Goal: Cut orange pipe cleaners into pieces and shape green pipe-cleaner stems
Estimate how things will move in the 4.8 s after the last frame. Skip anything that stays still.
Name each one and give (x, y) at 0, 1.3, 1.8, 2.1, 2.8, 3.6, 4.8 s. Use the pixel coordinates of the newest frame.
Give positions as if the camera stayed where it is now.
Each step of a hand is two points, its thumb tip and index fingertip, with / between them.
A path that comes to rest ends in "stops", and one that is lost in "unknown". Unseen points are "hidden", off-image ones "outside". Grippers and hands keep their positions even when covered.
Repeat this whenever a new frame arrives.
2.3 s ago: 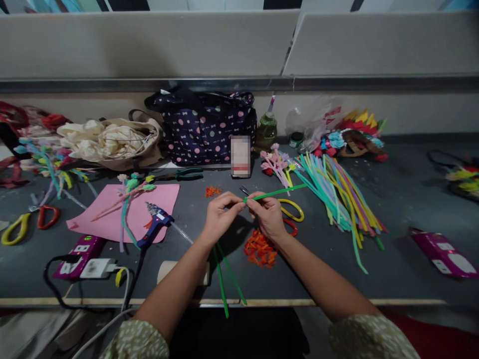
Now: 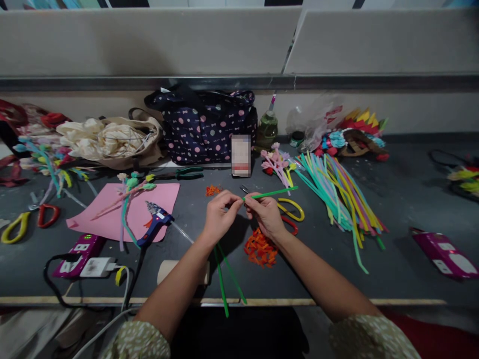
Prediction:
green pipe cleaner: (270, 193) (268, 192) (267, 190) (268, 189) (275, 208) (262, 215) (237, 222)
right hand: (245, 200)/(245, 200) (247, 198)/(247, 199) (248, 198)/(248, 198) (247, 199)/(248, 199) (247, 203)/(246, 205) (247, 207)/(241, 207) (234, 212)/(233, 223)

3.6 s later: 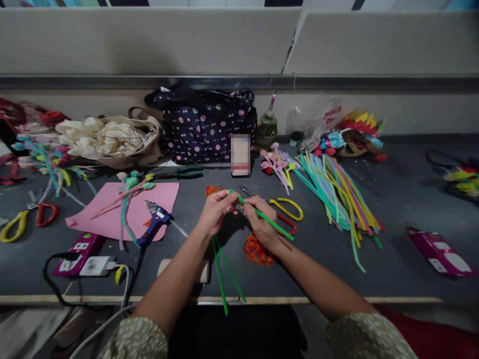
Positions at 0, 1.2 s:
green pipe cleaner: (261, 214) (236, 222)
right hand: (246, 207)/(241, 206) (234, 211)/(233, 222)

